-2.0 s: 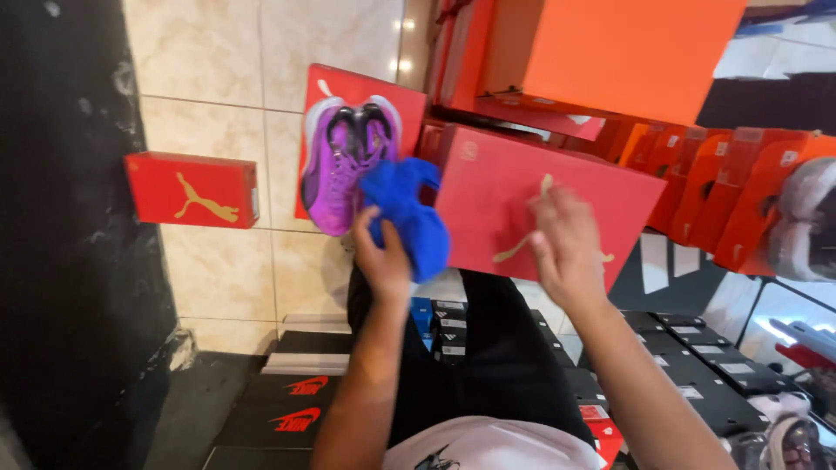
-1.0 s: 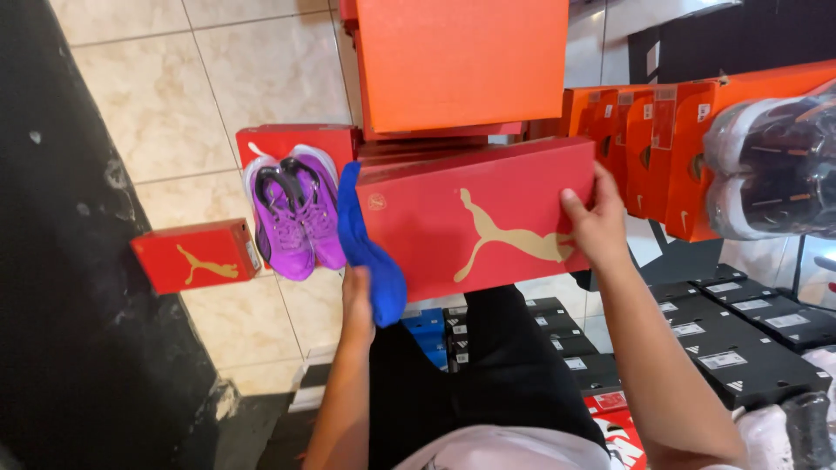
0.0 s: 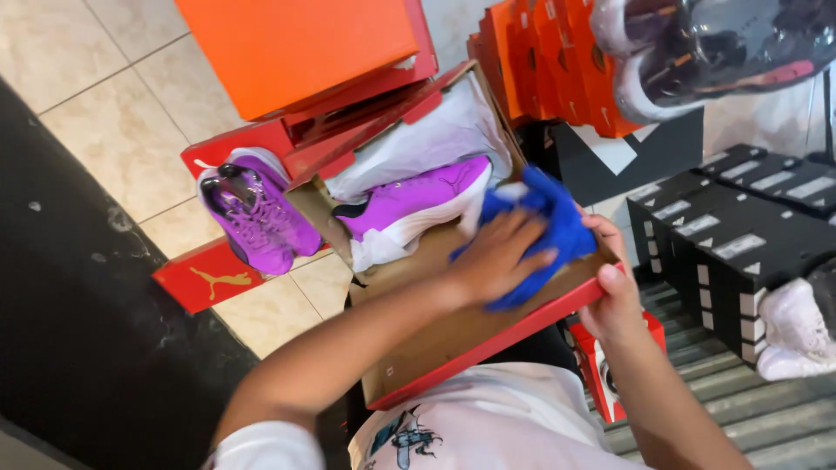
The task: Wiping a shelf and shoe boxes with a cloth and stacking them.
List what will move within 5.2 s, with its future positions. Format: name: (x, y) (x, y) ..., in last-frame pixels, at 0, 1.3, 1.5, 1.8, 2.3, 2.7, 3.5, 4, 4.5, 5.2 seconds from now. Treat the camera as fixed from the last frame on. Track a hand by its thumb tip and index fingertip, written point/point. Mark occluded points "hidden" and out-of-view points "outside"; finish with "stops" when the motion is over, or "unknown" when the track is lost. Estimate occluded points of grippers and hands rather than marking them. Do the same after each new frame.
blue cloth: (542, 235) (322, 238) (174, 306) (325, 257) (305, 273) (349, 315) (296, 223) (260, 270) outside (229, 397)
red Puma shoe box: (444, 235) (400, 236) (377, 206) (391, 213) (367, 232) (366, 257) (388, 200) (343, 247) (97, 420) (122, 386)
left hand: (548, 261)/(543, 231) (250, 295)/(264, 236) (209, 320)/(174, 307) (340, 252)/(321, 247) (348, 311)/(318, 287) (344, 356)/(338, 342) (322, 230)/(297, 221) (283, 292)/(278, 269) outside (189, 393)/(211, 397)
right hand: (607, 264)/(592, 220) (566, 212)/(548, 166) (453, 159)/(470, 111) (444, 163)/(465, 152) (566, 164)/(513, 185) (428, 214)/(394, 202) (484, 166)/(495, 145) (490, 215)/(483, 192) (264, 313)/(260, 292) (183, 349)/(198, 323)

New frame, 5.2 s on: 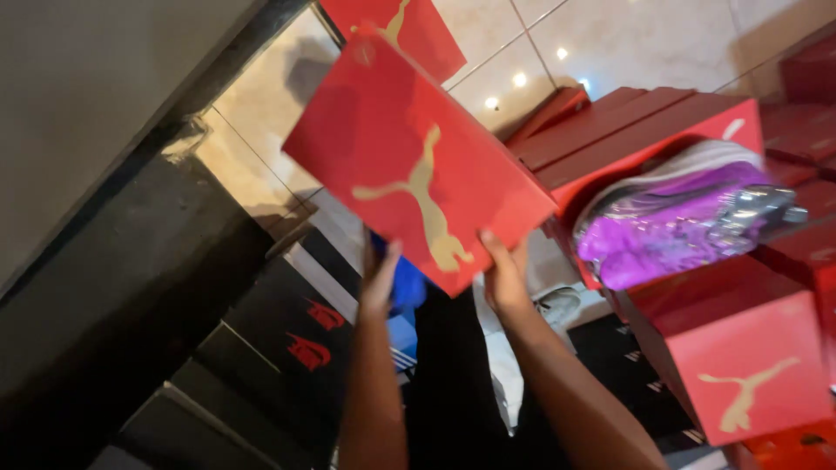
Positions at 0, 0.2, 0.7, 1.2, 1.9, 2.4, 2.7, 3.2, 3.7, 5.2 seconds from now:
blue cloth: (402, 281) (397, 216) (394, 160) (390, 157) (465, 255) (784, 443) (744, 401) (775, 343) (771, 428) (681, 440)
red Puma shoe box: (418, 163) (403, 117) (403, 92) (401, 92) (422, 33) stops
red Puma shoe box: (747, 366) (747, 366) (747, 366) (747, 366) (747, 366) (747, 366) (670, 337) (674, 344) (657, 338) (715, 369)
left hand: (392, 223)/(359, 211) (398, 162)/(366, 154) (386, 117)/(364, 106) (381, 112)/(366, 99) (455, 273)/(444, 257) (727, 413)/(729, 382) (708, 336)/(716, 307) (695, 326)/(715, 303) (700, 334)/(720, 309) (713, 333)/(743, 310)
right hand: (483, 224)/(503, 203) (454, 170)/(478, 163) (430, 123)/(453, 125) (427, 115)/(441, 114) (473, 279)/(481, 252) (731, 449)/(786, 447) (689, 406)/(722, 389) (753, 313)/(785, 301) (799, 410)/(798, 393) (673, 450)/(676, 451)

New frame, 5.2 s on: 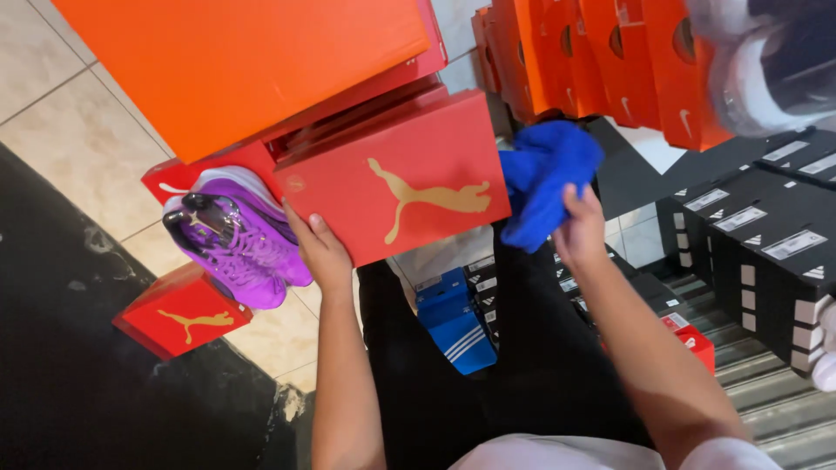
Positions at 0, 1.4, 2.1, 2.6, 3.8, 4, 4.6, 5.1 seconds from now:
blue cloth: (549, 176) (361, 285) (301, 204) (332, 262) (409, 325) (486, 285) (478, 286) (175, 338)
red Puma shoe box: (396, 180) (386, 188) (381, 189) (380, 195) (400, 262) (412, 255) (422, 261) (397, 219)
left hand: (315, 216)/(284, 197) (382, 320)/(352, 287) (280, 203)/(281, 188) (320, 268)/(316, 252) (399, 337)/(418, 325) (485, 297)/(500, 284) (462, 319)/(482, 299) (203, 370)/(184, 343)
right hand: (559, 189)/(563, 184) (329, 298)/(352, 266) (384, 194)/(377, 151) (379, 164)/(392, 120) (493, 338)/(495, 323) (495, 334)/(491, 328) (498, 343)/(486, 345) (435, 212)/(430, 172)

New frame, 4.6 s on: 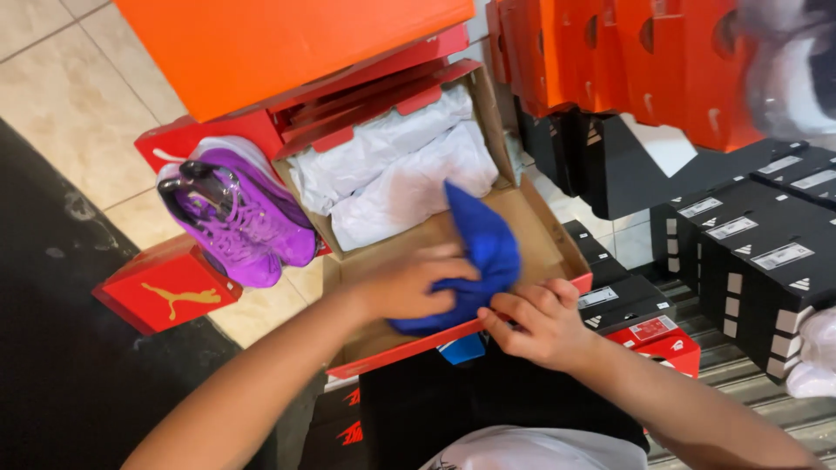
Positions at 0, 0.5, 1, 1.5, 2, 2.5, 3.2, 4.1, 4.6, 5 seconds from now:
blue cloth: (473, 261) (143, 294) (343, 233) (252, 325) (232, 396) (200, 343) (196, 346) (312, 221) (368, 181) (319, 186)
red Puma shoe box: (418, 222) (400, 174) (416, 166) (373, 231) (121, 352) (143, 317) (139, 316) (142, 325) stops
red Puma shoe box: hidden hidden hidden (408, 122) (408, 122) (408, 122) (408, 122) (408, 122) (384, 175) (389, 173)
left hand: (453, 295)/(476, 275) (172, 330)/(154, 300) (329, 195)/(291, 181) (238, 314)/(197, 280) (177, 393)/(188, 374) (156, 334)/(167, 332) (156, 337)/(162, 334) (303, 246)/(282, 230) (346, 230)/(308, 210) (336, 230)/(316, 216)
right hand: (491, 318)/(478, 319) (433, 179)/(431, 132) (492, 119)/(500, 104) (485, 195)/(481, 155) (155, 332)/(174, 294) (173, 297)/(193, 268) (146, 309)/(172, 281) (324, 252)/(316, 226) (367, 214)/(352, 186) (329, 215)/(309, 186)

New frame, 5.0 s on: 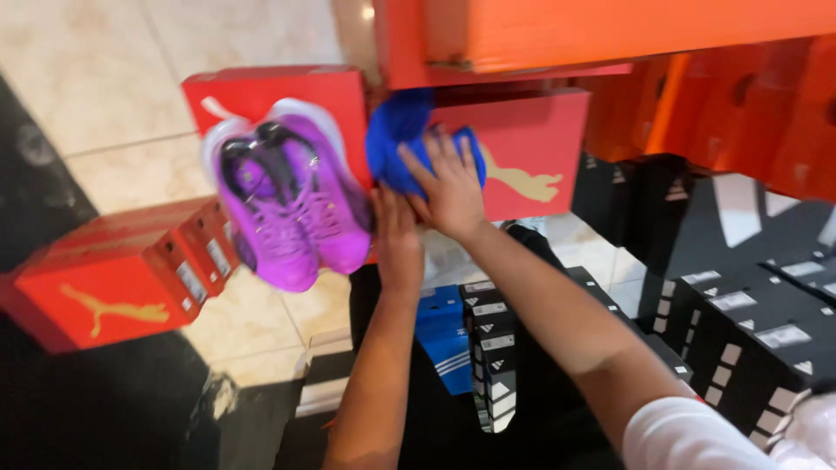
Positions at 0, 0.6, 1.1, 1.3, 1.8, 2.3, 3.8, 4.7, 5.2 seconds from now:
blue cloth: (415, 150) (558, 122) (547, 206) (469, 232) (517, 263) (491, 149) (416, 200) (340, 279) (514, 309)
red Puma shoe box: (483, 157) (437, 161) (432, 162) (451, 154) (471, 161) (469, 177) (491, 171) (509, 179) (492, 236)
left hand: (420, 214)/(403, 188) (444, 223)/(422, 181) (443, 224)/(418, 180) (449, 218)/(421, 178) (442, 220)/(429, 183) (453, 225)/(427, 184) (402, 201)/(371, 186) (308, 314)/(299, 278) (511, 298)/(529, 287)
right hand: (414, 192)/(406, 146) (566, 95)/(551, 103) (502, 189)/(495, 195) (441, 207)/(438, 208) (498, 241)/(490, 224) (435, 114)/(460, 94) (481, 175)/(504, 130) (522, 214)/(556, 147) (556, 351)/(551, 334)

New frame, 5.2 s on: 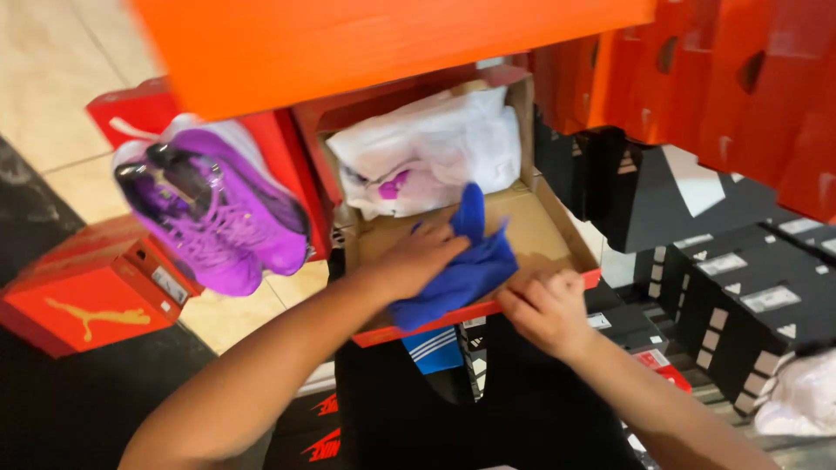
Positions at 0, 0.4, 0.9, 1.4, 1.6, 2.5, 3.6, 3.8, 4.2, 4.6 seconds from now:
blue cloth: (461, 270) (493, 224) (437, 273) (495, 221) (524, 200) (377, 193) (124, 356) outside outside (101, 388)
red Puma shoe box: (451, 202) (447, 198) (456, 205) (452, 196) (456, 195) (434, 138) (306, 320) (115, 321) (9, 424) (11, 355)
left hand: (457, 260)/(475, 248) (494, 211)/(511, 207) (436, 288)/(449, 264) (484, 229)/(496, 220) (519, 205)/(522, 209) (376, 207)/(351, 187) (66, 360)/(21, 329) outside outside/(69, 463) (34, 383)/(51, 384)
right hand: (504, 308)/(498, 292) (505, 305)/(494, 292) (511, 315)/(505, 312) (501, 313)/(501, 308) (502, 315)/(499, 307) (461, 123)/(457, 84) (437, 299)/(431, 228) (198, 360)/(212, 278) (42, 415)/(81, 351) (35, 354)/(73, 305)

